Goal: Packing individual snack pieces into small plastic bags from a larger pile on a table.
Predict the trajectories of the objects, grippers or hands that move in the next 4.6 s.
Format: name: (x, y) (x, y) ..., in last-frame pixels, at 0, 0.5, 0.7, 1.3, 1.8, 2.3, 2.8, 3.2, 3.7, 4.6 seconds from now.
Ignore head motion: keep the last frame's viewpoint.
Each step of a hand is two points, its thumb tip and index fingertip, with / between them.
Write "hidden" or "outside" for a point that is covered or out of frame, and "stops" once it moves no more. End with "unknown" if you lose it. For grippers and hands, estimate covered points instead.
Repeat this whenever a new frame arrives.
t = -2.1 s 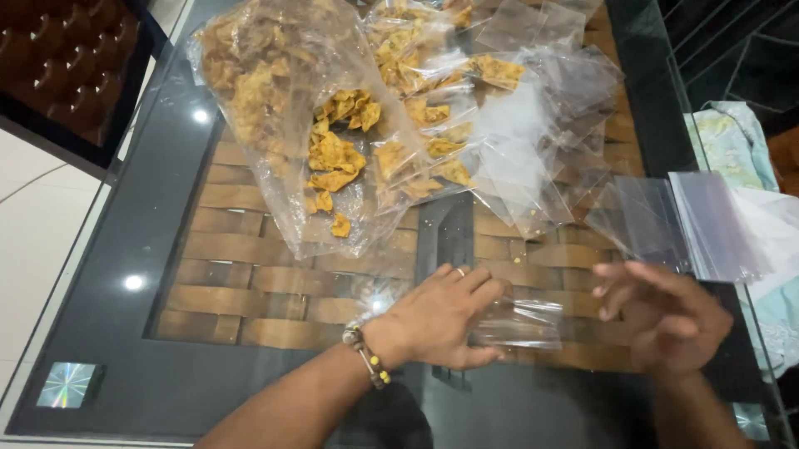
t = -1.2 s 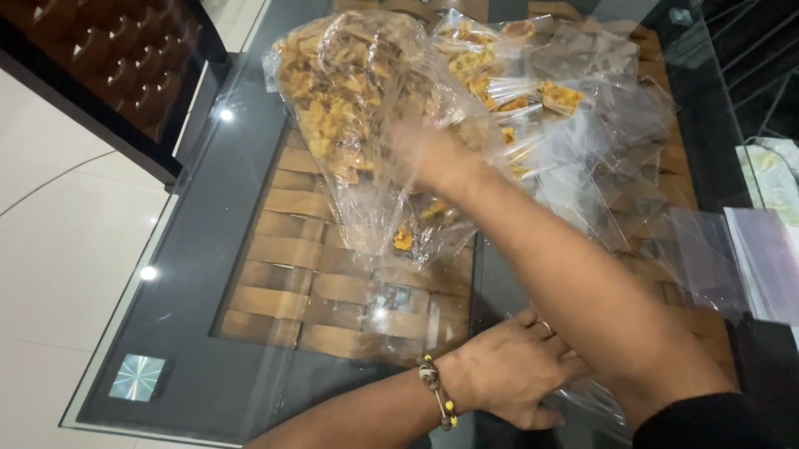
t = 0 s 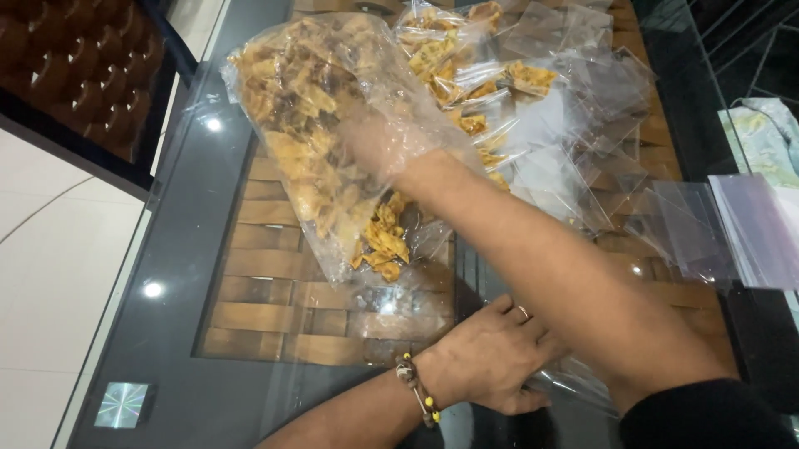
small clear plastic bag: (568, 380) (571, 380) (573, 376) (551, 376) (560, 372) (558, 348) (562, 316) (557, 311) (556, 314) (557, 324)
small yellow chip: hidden hidden hidden hidden hidden hidden (678, 308) (606, 297) (593, 316) (522, 322)
left hand: (544, 402)/(563, 341) (542, 401)/(563, 338) (543, 401)/(565, 336) (536, 396)/(556, 337) (538, 391)/(561, 330) (543, 374)/(544, 325) (558, 346)/(538, 274) (558, 355)/(533, 282) stops
right hand: (349, 145)/(341, 110) (333, 109)/(345, 132) (334, 137)/(345, 147) (432, 186)/(429, 183) (387, 202)/(382, 204) (446, 240)/(407, 237) (737, 313)/(686, 294) (639, 322)/(608, 304) (629, 337)/(607, 313) (599, 402)/(588, 363)

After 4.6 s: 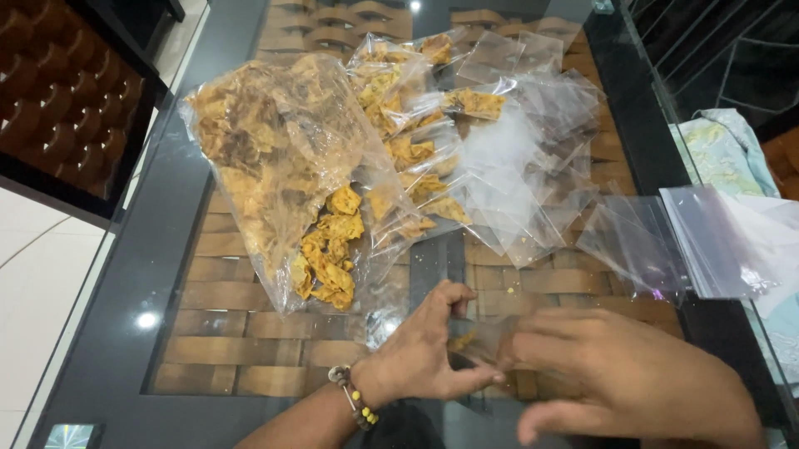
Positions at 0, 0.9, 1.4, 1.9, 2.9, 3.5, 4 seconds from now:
small clear plastic bag: (489, 343) (480, 413) (475, 445) (466, 439) (502, 333) (507, 321) (509, 320)
small yellow chip: (462, 342) (472, 411) (477, 446) (468, 443) (473, 350) (475, 341) (478, 338)
long crinkled yellow chip: hidden hidden hidden hidden (674, 309) (550, 289) (536, 305)
right hand: (517, 422)/(517, 381) (427, 296)/(412, 285) (347, 248)/(322, 251) (361, 204)/(314, 193) (762, 281)/(737, 255) (588, 271)/(601, 286) (565, 288)/(601, 309)

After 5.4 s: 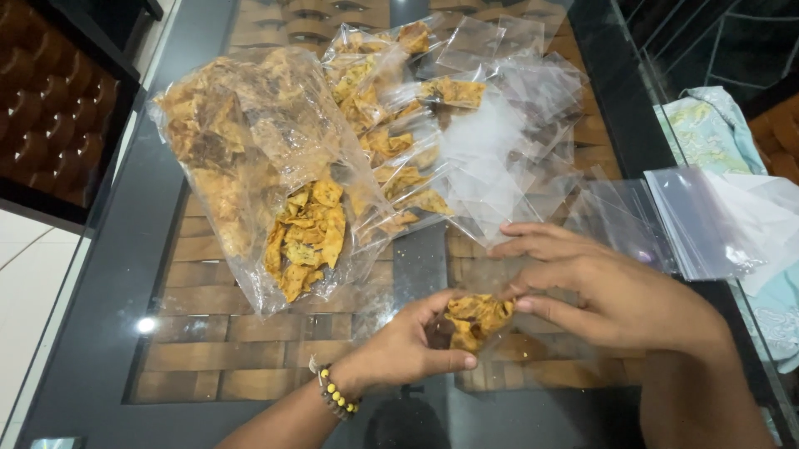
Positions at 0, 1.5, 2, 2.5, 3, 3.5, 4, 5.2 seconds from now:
small clear plastic bag: (487, 314) (485, 414) (483, 326) (480, 321) (456, 300) (465, 299) (481, 286) (412, 88)
thin yellow chip fragment: hidden (355, 255) (519, 294) hidden hidden hidden hidden hidden
left hand: (476, 364)/(487, 306) (449, 447)/(493, 426) (476, 373)/(494, 313) (469, 373)/(478, 326) (462, 331)/(468, 306) (467, 334)/(469, 298) (468, 327)/(473, 295) (477, 352)/(482, 334)
right hand: (518, 307)/(499, 309) (366, 255)/(348, 240) (535, 303)/(518, 280) (525, 294)/(515, 279) (521, 327)/(493, 235) (496, 288)/(506, 293) (531, 294)/(516, 259) (441, 70)/(442, 85)

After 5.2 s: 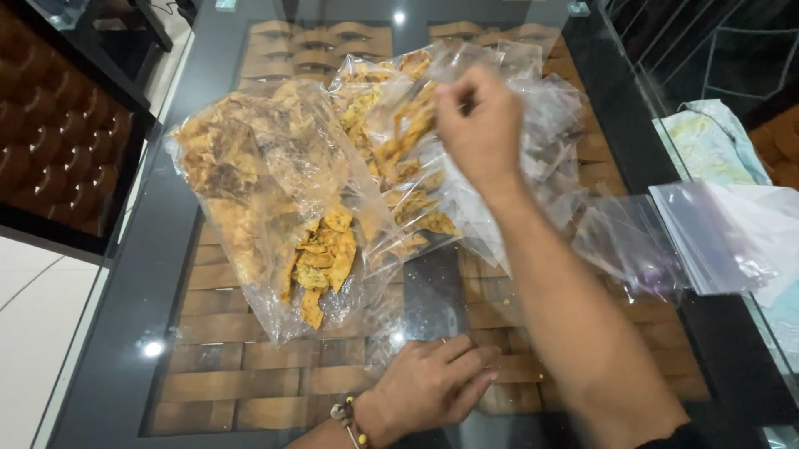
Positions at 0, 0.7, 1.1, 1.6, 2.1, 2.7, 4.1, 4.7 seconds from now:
small clear plastic bag: (418, 115) (398, 170) stops
small clear packet of chips: (460, 116) (460, 116) (447, 116) (451, 18) (348, 82) (368, 83) stops
small empty clear plastic bag: hidden hidden hidden hidden hidden hidden (539, 234) (504, 268)
left hand: (492, 373)/(496, 354) (495, 377)/(495, 362) (496, 377)/(499, 361) (495, 375)/(502, 357) (493, 372)/(500, 360) (503, 383)/(513, 361) (501, 384)/(499, 367) (473, 330)/(460, 285)
right hand: (446, 97)/(448, 112) (499, 127)/(501, 105) (469, 114)/(477, 119) (507, 11)/(510, 14) (361, 64)/(361, 52) (573, 214)/(585, 184) (518, 245)/(547, 238) (555, 258)/(562, 249)

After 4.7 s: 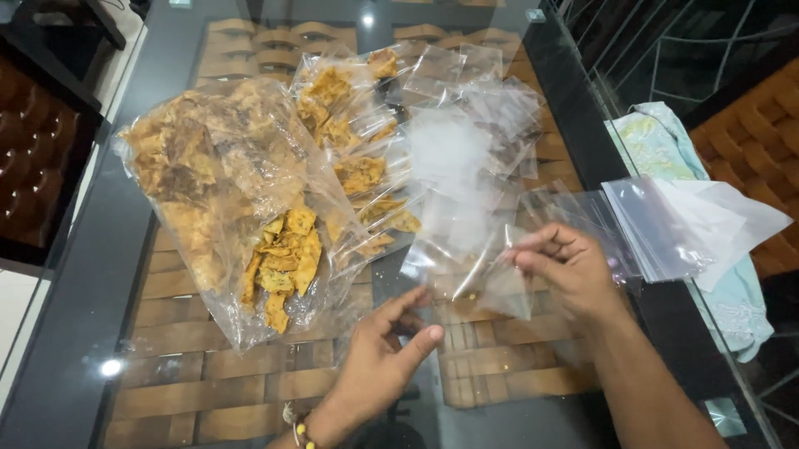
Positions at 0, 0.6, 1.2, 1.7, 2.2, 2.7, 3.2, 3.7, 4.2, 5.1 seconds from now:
small empty clear plastic bag: (468, 268) (465, 319) (455, 327) (456, 337) (469, 343) (460, 353) (450, 348) (450, 349) (449, 359) (415, 385)
left hand: (438, 331)/(426, 287) (440, 335)/(415, 363) (447, 343)/(401, 368) (450, 356)/(400, 369) (451, 359)/(402, 371) (457, 363)/(463, 347) (441, 333)/(430, 347) (439, 331)/(420, 350) (440, 330)/(419, 348) (434, 331)/(405, 328)
right hand: (516, 257)/(522, 249) (506, 314)/(472, 292) (484, 316)/(470, 318) (486, 340)/(475, 338) (493, 344)/(479, 345) (466, 340)/(480, 348) (460, 325)/(463, 328) (451, 317)/(441, 314) (447, 322)/(445, 317) (447, 324)/(443, 325)

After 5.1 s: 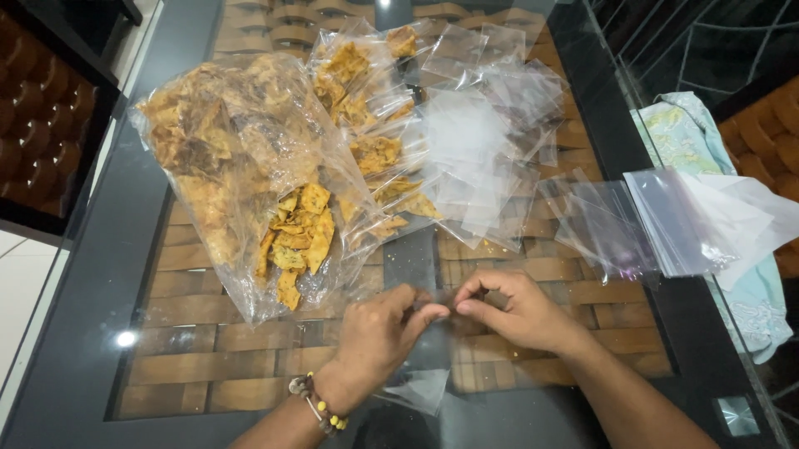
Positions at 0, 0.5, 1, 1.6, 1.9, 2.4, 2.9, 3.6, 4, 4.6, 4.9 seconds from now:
small empty clear plastic bag: (424, 368) (433, 322) (435, 330) (448, 332) (446, 326) (446, 324) (448, 328) (447, 312) (444, 304) (441, 310) (442, 321)
left hand: (446, 315)/(416, 311) (457, 352)/(432, 280) (453, 353)/(443, 261) (448, 363)/(461, 275) (455, 354)/(460, 276) (457, 354)/(470, 284) (449, 356)/(454, 282) (449, 344)/(441, 272) (443, 328)/(430, 265) (449, 338)/(436, 275) (447, 349)/(457, 293)
right hand: (458, 309)/(455, 310) (458, 320)/(456, 333) (461, 323)/(436, 325) (483, 352)/(441, 346) (472, 320)/(459, 340) (459, 341)/(452, 349) (454, 350)/(446, 351) (470, 294)/(450, 332) (493, 315)/(448, 307) (468, 350)/(443, 311) (452, 370)/(427, 348)

